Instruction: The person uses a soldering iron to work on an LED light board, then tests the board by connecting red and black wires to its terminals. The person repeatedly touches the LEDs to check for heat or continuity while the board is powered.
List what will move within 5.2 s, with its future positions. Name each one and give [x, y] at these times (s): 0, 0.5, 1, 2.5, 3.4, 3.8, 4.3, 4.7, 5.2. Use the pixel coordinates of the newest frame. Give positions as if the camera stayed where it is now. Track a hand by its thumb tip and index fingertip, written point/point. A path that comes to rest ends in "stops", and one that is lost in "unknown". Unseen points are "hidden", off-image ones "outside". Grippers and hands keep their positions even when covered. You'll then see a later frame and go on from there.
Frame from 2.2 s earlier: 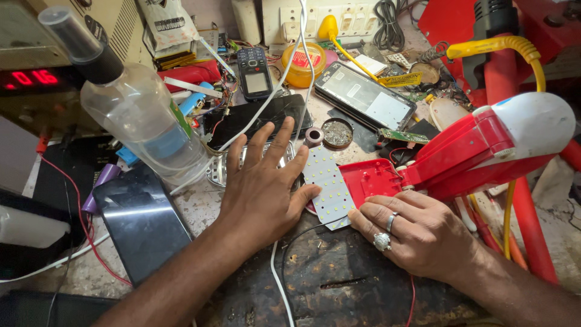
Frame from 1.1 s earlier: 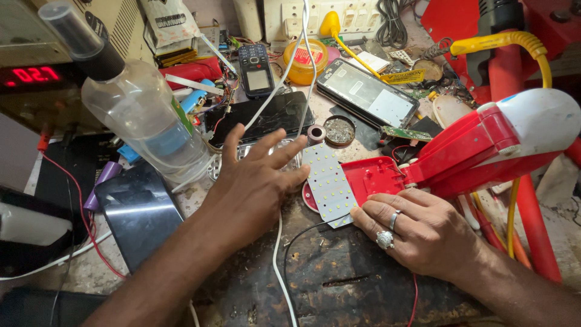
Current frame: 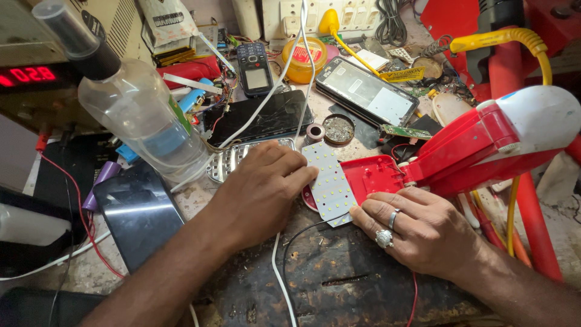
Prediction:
black test wire: [289, 243] [289, 243] [289, 245] [287, 254] [288, 250] [286, 259] [288, 251] [287, 252] [285, 268]
left hand: [292, 191]/[312, 172] [302, 200]/[335, 160] [306, 194]/[337, 174] [301, 210]/[329, 176] [311, 207]/[345, 179] [313, 211]/[349, 193] [307, 220]/[335, 196] [304, 220]/[339, 199] [312, 217]/[351, 201]

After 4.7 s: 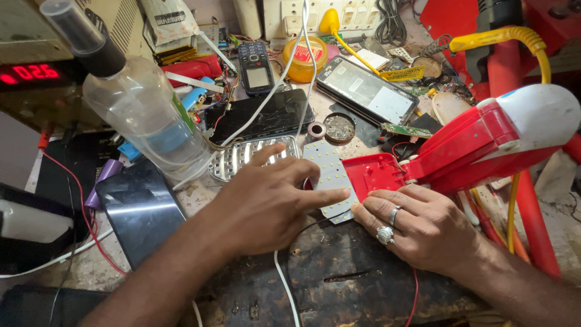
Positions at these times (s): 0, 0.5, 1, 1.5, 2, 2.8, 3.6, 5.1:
white LED circuit board: [331, 182] [331, 182] [331, 182] [331, 182] [331, 182] [331, 182] [328, 182] [340, 192]
black test wire: [290, 249] [287, 264] [289, 255] [288, 263] hidden hidden [277, 243] [268, 259]
left hand: [306, 217]/[341, 196] [313, 214]/[352, 198] [300, 223]/[335, 209] [307, 228]/[338, 210] [320, 247]/[349, 214] [324, 241]/[328, 226] [294, 186]/[301, 167] [329, 179]/[335, 165]
right hand: [376, 223]/[356, 205] [374, 222]/[356, 204] [377, 225]/[355, 205] [377, 226]/[356, 206] [376, 228]/[358, 206] [376, 227]/[354, 205] [373, 228]/[358, 213] [398, 210]/[391, 184]

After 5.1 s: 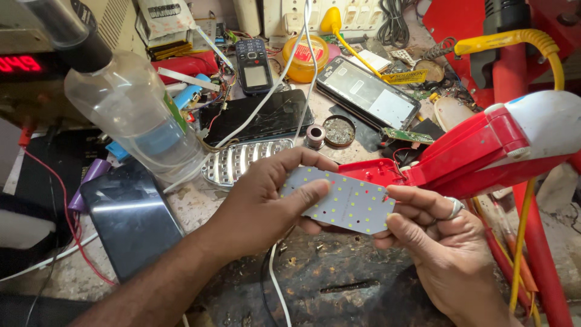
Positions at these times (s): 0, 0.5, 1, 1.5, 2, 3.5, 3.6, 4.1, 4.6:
white LED circuit board: [339, 200] [343, 195] [340, 197] [353, 198] [346, 208] [341, 197] [341, 197] [343, 209] [346, 218]
left hand: [329, 188]/[334, 173] [309, 165]/[322, 168] [302, 158]/[325, 161] [310, 164]/[324, 202] [306, 169]/[294, 223] [323, 196]/[324, 155] [330, 212]/[326, 154] [333, 233]/[338, 169] [334, 240]/[341, 179]
right hand: [399, 220]/[392, 192] [399, 215]/[394, 192] [400, 214]/[389, 192] [407, 215]/[392, 218] [413, 215]/[390, 219] [361, 243]/[376, 190] [361, 244]/[377, 190] [356, 260]/[365, 200] [345, 262]/[371, 185]

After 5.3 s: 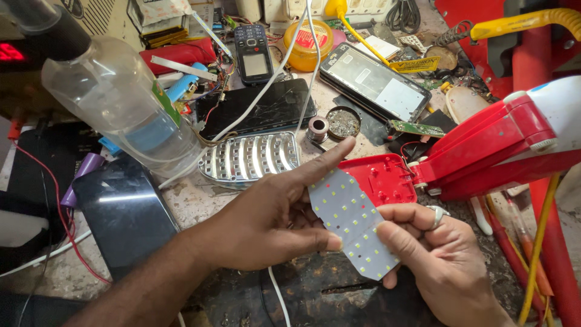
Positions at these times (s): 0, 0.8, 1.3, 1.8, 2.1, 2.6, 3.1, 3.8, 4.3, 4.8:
white LED circuit board: [353, 223] [355, 199] [355, 198] [364, 192] [361, 189] [359, 187] [349, 182] stops
left hand: [338, 243]/[348, 135] [330, 205]/[338, 129] [332, 233]/[332, 129] [341, 235]/[343, 130] [339, 228]/[334, 125] [338, 226]/[330, 128] [331, 215]/[313, 124] stops
right hand: [386, 231]/[377, 218] [396, 230]/[370, 210] [394, 228]/[371, 207] [364, 251]/[372, 200] [359, 267]/[367, 193] [398, 227]/[367, 197] stops

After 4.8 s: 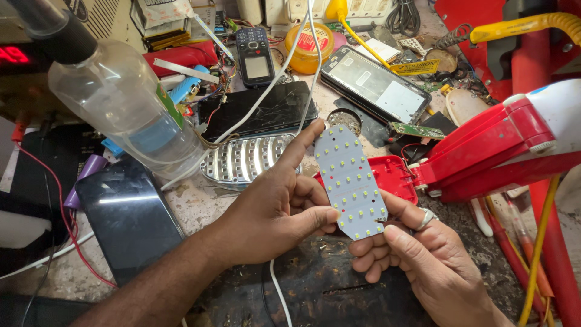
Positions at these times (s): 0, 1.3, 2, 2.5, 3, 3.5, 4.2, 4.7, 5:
right hand: [396, 232]/[370, 195] [398, 228]/[366, 208] [385, 236]/[367, 209] [376, 243]/[366, 209] [376, 243]/[366, 209] [375, 243]/[365, 210] [396, 243]/[370, 204] [392, 238]/[366, 204] [391, 239]/[365, 204]

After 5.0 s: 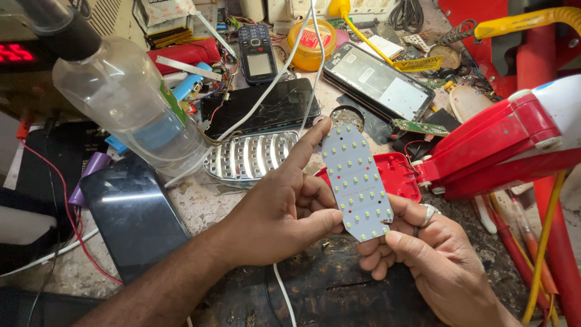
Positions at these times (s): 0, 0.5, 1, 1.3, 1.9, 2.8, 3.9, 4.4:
white LED circuit board: [357, 182] [355, 183] [354, 182] [355, 182] [355, 182] [359, 189] [363, 193] [365, 201]
left hand: [337, 221]/[322, 124] [341, 231]/[323, 121] [339, 231]/[321, 121] [341, 231]/[321, 120] [341, 230]/[321, 120] [341, 236]/[321, 129] [343, 241]/[334, 127] [344, 245]/[334, 136]
right hand: [396, 235]/[369, 200] [392, 234]/[367, 201] [390, 235]/[365, 201] [390, 234]/[365, 202] [392, 234]/[366, 201] [407, 228]/[371, 208] [412, 227]/[376, 219] [409, 226]/[376, 224]

